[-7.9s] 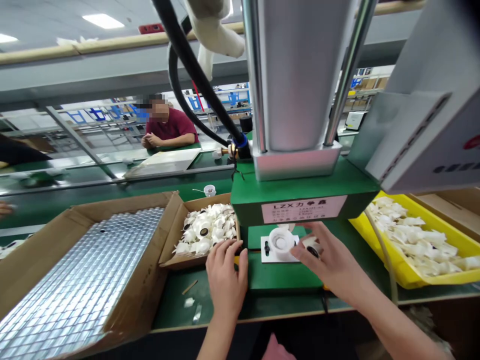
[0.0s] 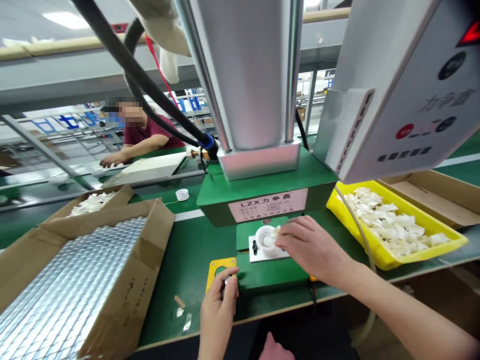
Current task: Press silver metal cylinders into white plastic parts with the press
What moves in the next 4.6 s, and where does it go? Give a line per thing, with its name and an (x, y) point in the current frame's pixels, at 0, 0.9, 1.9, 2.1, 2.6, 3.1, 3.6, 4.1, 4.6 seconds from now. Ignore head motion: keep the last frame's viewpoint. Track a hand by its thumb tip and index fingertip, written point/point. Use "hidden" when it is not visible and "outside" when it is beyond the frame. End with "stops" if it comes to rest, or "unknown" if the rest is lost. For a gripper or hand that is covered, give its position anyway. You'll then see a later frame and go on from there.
stack of silver metal cylinders: (226, 285) (209, 294) (236, 295) (248, 291) (260, 237) (262, 248) (238, 281) (232, 286) (210, 285)
white plastic part: (276, 238) (267, 240) (266, 235) hidden hidden hidden hidden hidden hidden
white plastic part: hidden hidden hidden hidden hidden (354, 200) (269, 238) stops
left hand: (236, 276)/(237, 272) (222, 282)/(220, 275) (242, 272)/(246, 265) (253, 267)/(253, 258) (255, 222)/(264, 223) (255, 221)/(266, 226) (238, 252)/(247, 249) (233, 259)/(241, 258) (222, 271)/(229, 268)
right hand: (285, 248)/(278, 249) (309, 266)/(302, 248) (266, 233)/(266, 213) (249, 217)/(247, 217) (365, 196)/(362, 199) (358, 198)/(365, 204) (281, 234)/(279, 238) (279, 238)/(281, 240) (306, 250)/(303, 243)

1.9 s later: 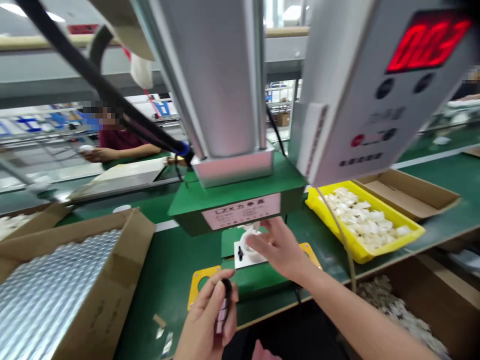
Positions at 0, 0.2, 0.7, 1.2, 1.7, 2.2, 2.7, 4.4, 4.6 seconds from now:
stack of silver metal cylinders: (223, 306) (235, 300) (246, 243) (248, 254) (225, 291) (219, 297) (195, 298) hidden (241, 277)
white plastic part: (253, 240) hidden hidden hidden hidden hidden hidden (316, 253) (359, 228)
white plastic part: hidden hidden hidden (336, 200) (256, 243) (255, 243) (255, 245) (303, 235) (352, 216)
left hand: (228, 280)/(233, 273) (240, 275)/(240, 265) (241, 228)/(250, 229) (241, 227)/(252, 231) (224, 260)/(234, 256) (219, 268)/(228, 266) (208, 281)/(216, 277) unknown
right hand: (251, 239)/(252, 218) (234, 223)/(233, 224) (345, 196)/(343, 199) (340, 199)/(346, 204) (268, 238)/(267, 243) (266, 242)/(268, 244) (292, 253)/(290, 245) (311, 222)/(301, 225) (348, 202)/(340, 206)

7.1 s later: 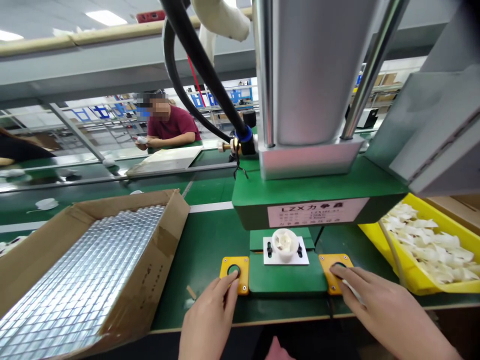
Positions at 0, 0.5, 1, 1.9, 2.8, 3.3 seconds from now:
small cardboard tray: hidden hidden hidden (24, 273) (56, 247) (204, 232)
white plastic part: hidden hidden hidden (311, 277) (312, 301) (312, 315)
white plastic part: (284, 241) (284, 241) (284, 241) (298, 245) (300, 261) (301, 271)
left hand: (233, 284)/(236, 277) (237, 274)/(238, 270) (235, 266)/(241, 258) (186, 270)/(188, 260) (75, 260)/(69, 276) (177, 259)/(169, 262)
right hand: (344, 285)/(332, 271) (347, 278)/(333, 256) (346, 278)/(334, 265) (294, 262)/(284, 244) unknown

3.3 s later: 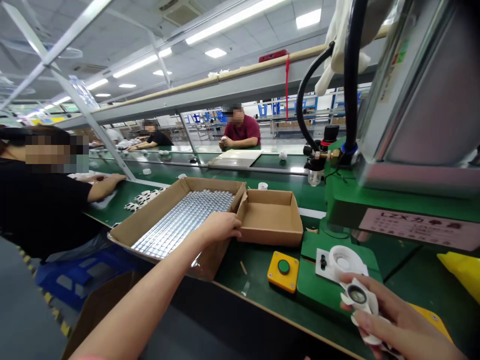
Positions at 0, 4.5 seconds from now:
white plastic part: (373, 338) (260, 203)
white plastic part: (358, 296) (264, 227)
left hand: (242, 231)/(237, 232) (318, 286)/(324, 284)
right hand: (349, 303)/(339, 276) (364, 308)/(359, 295)

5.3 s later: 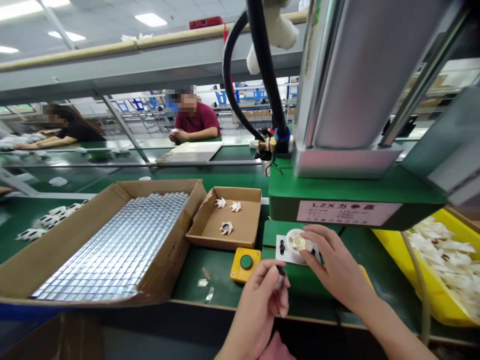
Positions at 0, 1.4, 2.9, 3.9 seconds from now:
second stack of silver metal cylinders: (278, 280) hidden (296, 231) hidden
left hand: (276, 268)/(284, 267) (247, 271)/(248, 262) (297, 214)/(303, 227) (267, 231)/(271, 230)
right hand: (306, 251)/(303, 238) (351, 282)/(350, 276) (452, 249)/(445, 244) (388, 248)/(383, 236)

